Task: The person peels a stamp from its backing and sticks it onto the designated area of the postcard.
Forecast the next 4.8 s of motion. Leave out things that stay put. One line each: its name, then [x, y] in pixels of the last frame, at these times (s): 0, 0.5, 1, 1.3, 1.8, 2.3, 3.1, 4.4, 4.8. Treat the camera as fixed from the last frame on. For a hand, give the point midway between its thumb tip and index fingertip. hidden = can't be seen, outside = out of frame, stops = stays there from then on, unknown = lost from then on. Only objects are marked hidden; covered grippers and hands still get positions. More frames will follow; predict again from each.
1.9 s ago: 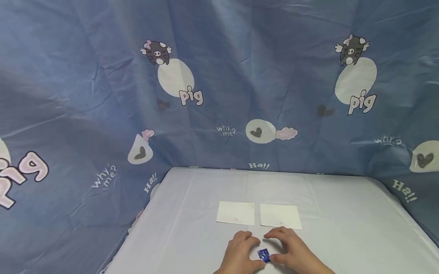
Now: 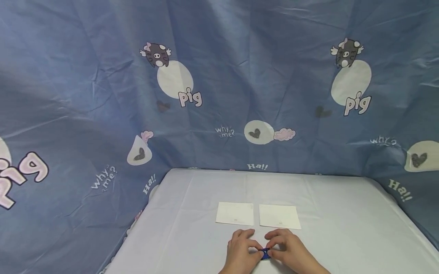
dark blue stamp: [265, 254] [265, 247] [265, 240] [267, 237] [266, 236] [265, 235] [264, 231] [260, 233] [261, 233]
left hand: [260, 253] [259, 245] [258, 236] [259, 232] [258, 234] [258, 233] [262, 232] [257, 231] [257, 232]
right hand: [262, 250] [261, 244] [262, 238] [263, 234] [263, 234] [262, 233] [262, 232] [260, 235] [260, 235]

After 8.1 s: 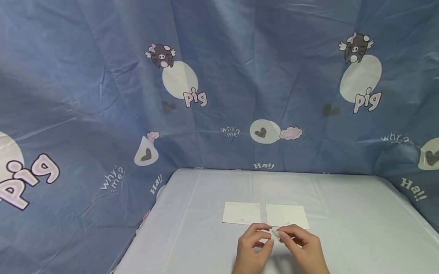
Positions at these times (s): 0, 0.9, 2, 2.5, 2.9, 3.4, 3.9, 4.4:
dark blue stamp: [274, 234] [267, 228] [268, 232] [266, 227] [270, 230] [271, 232] stops
left hand: [269, 239] [262, 232] [263, 235] [259, 233] [263, 237] [271, 241] [271, 239] [266, 236]
right hand: [274, 231] [278, 228] [271, 239] [272, 234] [270, 233] [270, 232] [271, 232] [273, 231]

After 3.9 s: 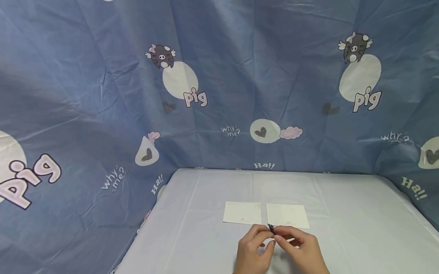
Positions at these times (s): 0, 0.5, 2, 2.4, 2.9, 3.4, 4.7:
dark blue stamp: [272, 230] [273, 231] [272, 234] [272, 235] [273, 236] [277, 239] [273, 234]
left hand: [271, 238] [266, 235] [263, 230] [263, 231] [266, 233] [269, 236] [265, 234]

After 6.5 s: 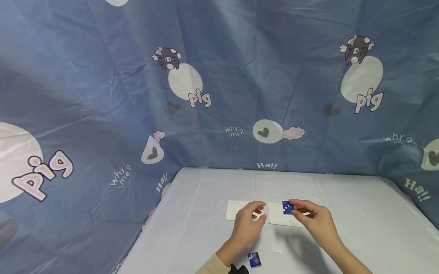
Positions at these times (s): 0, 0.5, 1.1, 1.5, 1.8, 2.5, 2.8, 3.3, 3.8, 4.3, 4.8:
dark blue stamp: [288, 208] [292, 204] [300, 201] [302, 203] [301, 205] [300, 208] stops
right hand: [285, 206] [289, 202] [296, 200] [299, 200] [298, 203] [296, 207] stops

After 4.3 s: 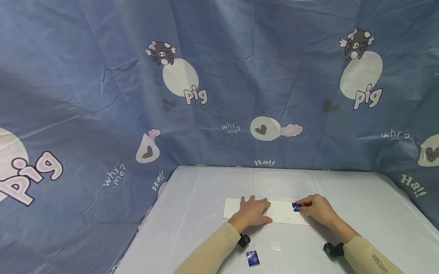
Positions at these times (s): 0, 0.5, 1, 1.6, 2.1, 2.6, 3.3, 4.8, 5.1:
left hand: [266, 212] [266, 214] [266, 214] [265, 214] [265, 214] [264, 217] [267, 204] [251, 217] [248, 220]
right hand: [293, 207] [294, 205] [290, 209] [286, 215] [285, 219] [284, 221] [287, 215] [270, 230] [266, 233]

